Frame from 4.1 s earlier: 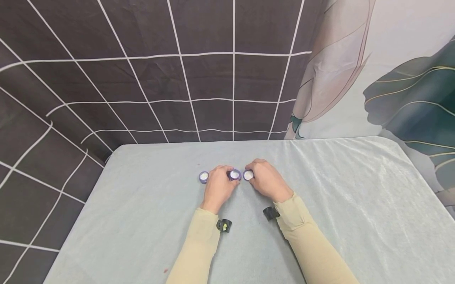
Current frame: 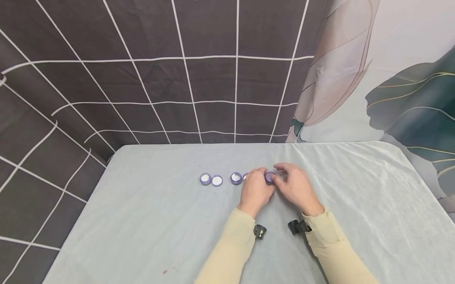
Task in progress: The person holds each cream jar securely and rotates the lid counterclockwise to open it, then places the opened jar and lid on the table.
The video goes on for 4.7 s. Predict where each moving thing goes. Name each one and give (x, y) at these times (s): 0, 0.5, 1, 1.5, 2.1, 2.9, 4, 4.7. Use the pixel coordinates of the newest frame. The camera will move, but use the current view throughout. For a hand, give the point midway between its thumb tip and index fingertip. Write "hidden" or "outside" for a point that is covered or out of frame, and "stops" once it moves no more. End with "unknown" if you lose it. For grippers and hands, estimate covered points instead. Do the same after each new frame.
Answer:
small purple cream jar with lid: (270, 177) (271, 177) (271, 178) (270, 175) (270, 173) (269, 169) stops
left hand: (274, 178) (274, 177) (273, 178) (273, 174) (271, 171) stops
right hand: (277, 171) (277, 172) (276, 173) (274, 173) (271, 170) (271, 166) stops

